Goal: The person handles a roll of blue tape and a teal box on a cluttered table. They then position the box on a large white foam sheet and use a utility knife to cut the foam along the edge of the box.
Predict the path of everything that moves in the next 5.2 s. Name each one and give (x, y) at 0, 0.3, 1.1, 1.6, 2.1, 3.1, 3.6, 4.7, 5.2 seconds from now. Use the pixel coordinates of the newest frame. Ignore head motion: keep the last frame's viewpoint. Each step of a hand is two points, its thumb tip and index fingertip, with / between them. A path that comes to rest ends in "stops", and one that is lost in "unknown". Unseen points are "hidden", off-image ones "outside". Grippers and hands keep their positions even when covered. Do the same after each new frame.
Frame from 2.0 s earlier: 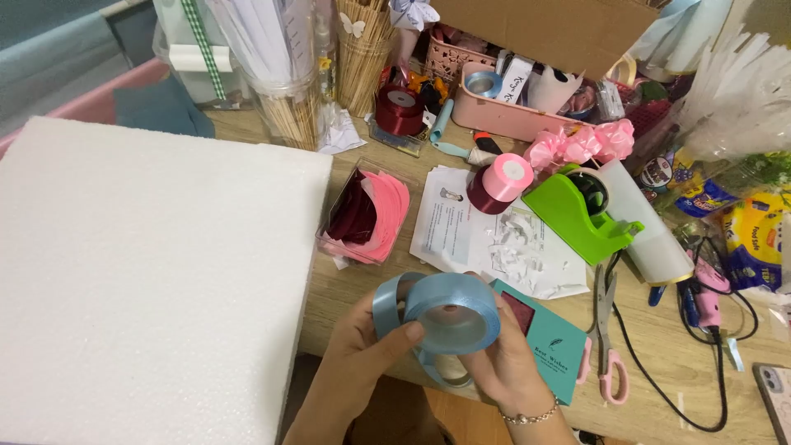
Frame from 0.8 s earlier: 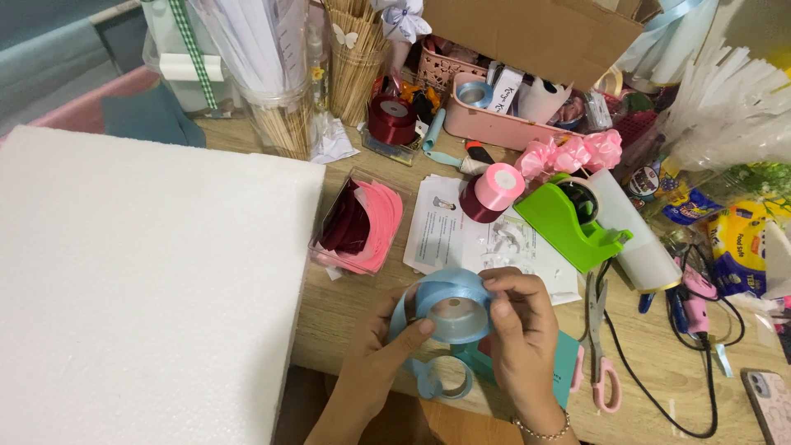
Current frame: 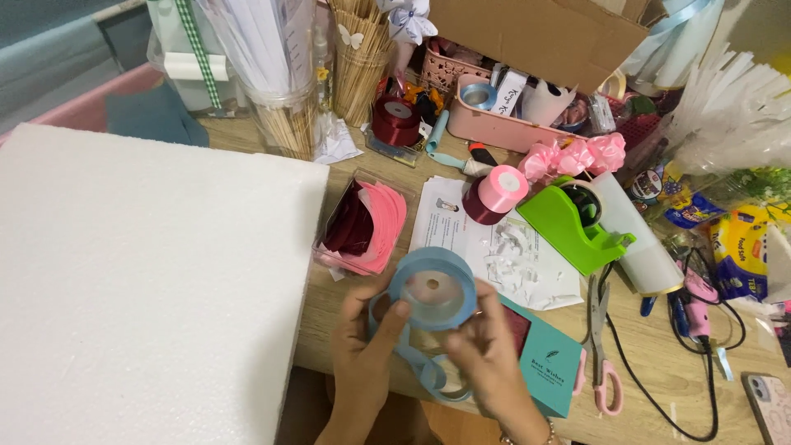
light blue ribbon roll: (433, 288) (402, 268) (368, 265) (426, 286) (411, 280) (453, 353) (452, 344) (460, 331) (460, 323)
left hand: (403, 308)/(393, 280) (376, 287)/(368, 262) (346, 286)/(339, 266) (404, 309)/(393, 297) (390, 297)/(382, 281) (438, 321)/(461, 323) (425, 315)/(443, 328) (439, 339)/(437, 313) (436, 335)/(432, 308)
right hand: (444, 333)/(452, 283) (425, 362)/(421, 349) (703, 348)/(688, 326) (430, 377)/(439, 324) (464, 339)/(451, 328) (493, 329)/(486, 330) (473, 340)/(463, 318) (474, 343)/(461, 318) (476, 335)/(469, 309)

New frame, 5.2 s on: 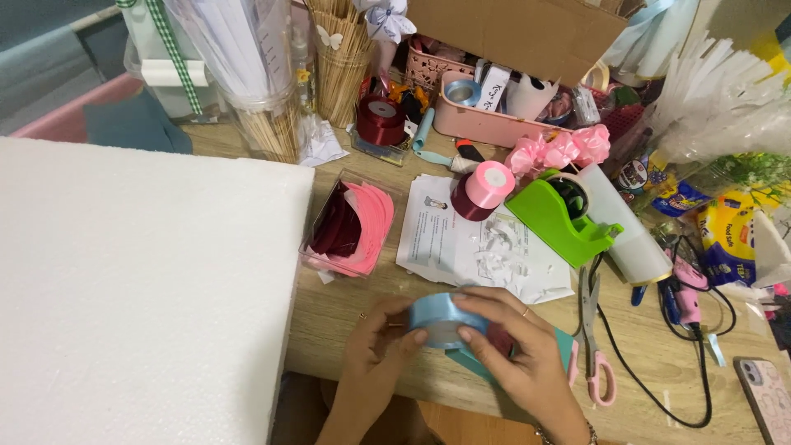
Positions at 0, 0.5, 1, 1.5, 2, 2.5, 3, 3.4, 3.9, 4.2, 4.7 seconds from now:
light blue ribbon roll: (446, 320) (447, 313) (447, 328) (440, 326) (434, 319) (436, 321) (424, 340) (431, 356) (443, 350) (467, 340) (548, 341)
left hand: (422, 333)/(419, 307) (422, 332)/(419, 306) (424, 336)/(422, 314) (415, 337)/(414, 314) (410, 332)/(402, 307) (417, 335)/(410, 307) (407, 339)/(423, 334) (419, 350)/(437, 349) (440, 339)/(442, 318) (451, 345)/(445, 308) (448, 347)/(444, 311)
right hand: (462, 332)/(454, 306) (463, 327)/(458, 295) (453, 338)/(443, 313) (447, 335)/(438, 307) (450, 335)/(443, 301) (446, 334)/(440, 310) (456, 339)/(431, 330) (454, 343)/(445, 350) (464, 353)/(449, 319) (490, 339)/(487, 310) (576, 332)/(568, 306)

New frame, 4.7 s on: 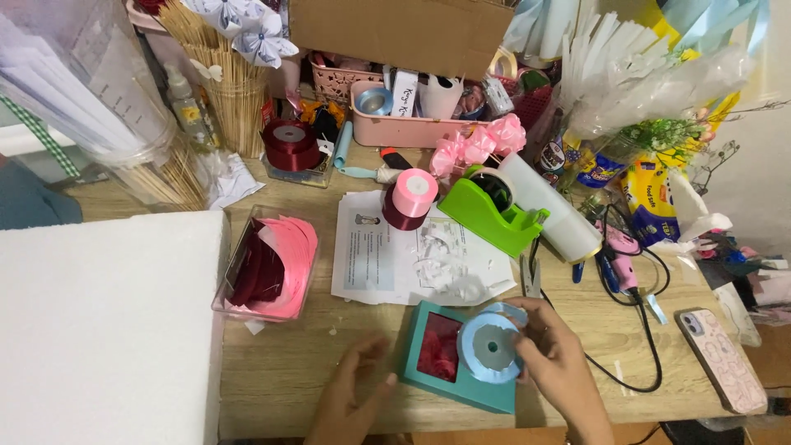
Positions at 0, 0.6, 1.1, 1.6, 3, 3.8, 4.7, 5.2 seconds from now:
light blue ribbon roll: (491, 346) (483, 349) (564, 327) (655, 335) (644, 335) stops
teal box with window: (460, 358) (464, 353) (532, 324) (624, 331) (607, 339) stops
clear container of pink and maroon ribbon pieces: (268, 266) (268, 266) (268, 266) (268, 266) (327, 141) (302, 108) stops
large white foam sheet: (106, 331) (106, 331) (106, 331) (106, 331) (106, 331) (106, 331) (106, 331) outside
left hand: (390, 377)/(383, 338) (416, 393)/(407, 343) (368, 355)/(376, 338) (366, 356)/(377, 340) (281, 369)/(286, 345) (283, 374)/(290, 351) outside outside
right hand: (514, 333)/(503, 306) (473, 430)/(508, 308) (535, 395)/(601, 302) (615, 360)/(694, 336) (345, 195)/(353, 193) (315, 135)/(315, 95) (266, 328)/(252, 324) (260, 365)/(255, 359)

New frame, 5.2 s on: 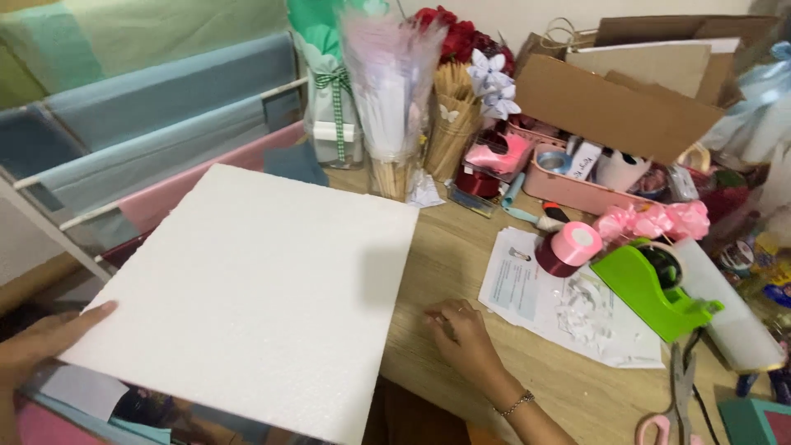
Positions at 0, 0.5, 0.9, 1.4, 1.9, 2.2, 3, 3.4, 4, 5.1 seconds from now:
large white foam sheet: (253, 294) (286, 305) (373, 309) (405, 343) (403, 324) stops
left hand: (113, 299)/(103, 330) (126, 321)/(137, 338) (227, 343)/(215, 352) (264, 372)/(257, 368) (391, 301)/(388, 269) (470, 260)/(466, 238) (475, 265)/(470, 237) (476, 266)/(469, 236) (476, 264)/(470, 235) (475, 264)/(473, 230)
right hand: (428, 320)/(421, 317) (467, 317)/(460, 300) (531, 313)/(512, 304) (557, 332)/(550, 320) (498, 291)/(516, 265) (483, 262)/(505, 247) (483, 266)/(504, 247) (482, 266)/(504, 247) (481, 266)/(503, 247) outside

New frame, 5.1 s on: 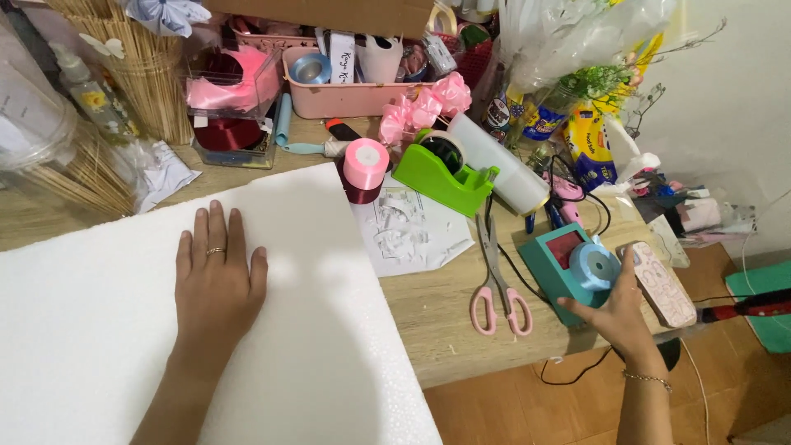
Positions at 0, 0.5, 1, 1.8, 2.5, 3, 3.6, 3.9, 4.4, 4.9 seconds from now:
light blue ribbon roll: (595, 266) (601, 258) (443, 261) (309, 237) (284, 258) (275, 263) (285, 271) (286, 269) (303, 262) (305, 256)
teal box with window: (567, 273) (571, 265) (413, 280) (282, 290) (244, 329) (153, 420) stops
left hand: (257, 253)/(233, 213) (258, 251)/(232, 215) (269, 248)/(267, 223) (248, 245)/(249, 249) (237, 286)/(220, 266) (224, 304)/(242, 274) (188, 340)/(195, 338) (188, 276)/(185, 275) (240, 206)/(242, 213) (276, 239)/(228, 214)
right hand: (562, 300)/(630, 246) (566, 296)/(631, 237) (438, 332)/(449, 227) (333, 268)/(325, 208) (312, 299)/(312, 220) (278, 255)/(252, 235) (285, 267)/(264, 263) (289, 278)/(263, 275) (289, 301)/(277, 250) (297, 290)/(300, 208)

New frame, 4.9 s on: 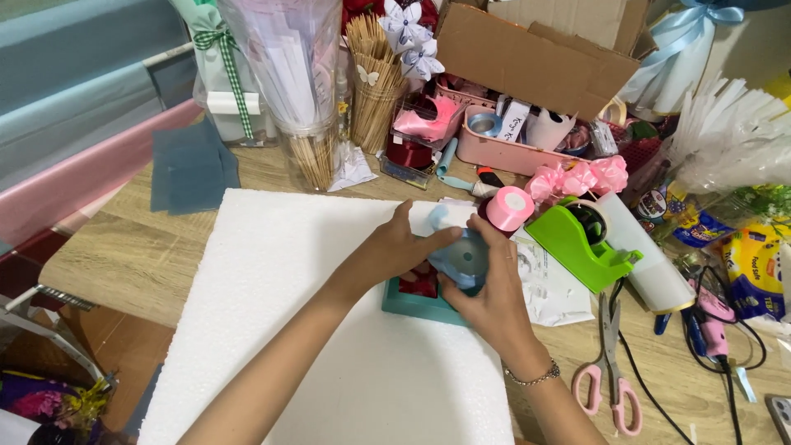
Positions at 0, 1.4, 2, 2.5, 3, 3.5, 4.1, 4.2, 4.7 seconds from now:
light blue ribbon roll: (462, 257) (435, 313) (446, 236) (482, 248) (482, 274) (478, 273) (476, 232) stops
teal box with window: (430, 289) (430, 289) (430, 289) (442, 287) (442, 278) (445, 271) (448, 231) (445, 230) (438, 226)
left hand: (462, 230)/(413, 207) (416, 315)/(443, 237) (428, 252)/(431, 197) (444, 270)/(428, 237) (415, 318)/(396, 227) (414, 317)/(409, 226) (429, 277)/(406, 187) (427, 275)/(405, 190) (406, 283)/(390, 211)
right hand: (442, 283)/(473, 218) (485, 276)/(476, 247) (488, 272)/(484, 254) (503, 264)/(516, 230) (507, 268)/(494, 249) (451, 307)/(498, 246) (458, 252)/(496, 206) (455, 252)/(492, 205) (455, 253)/(489, 208)

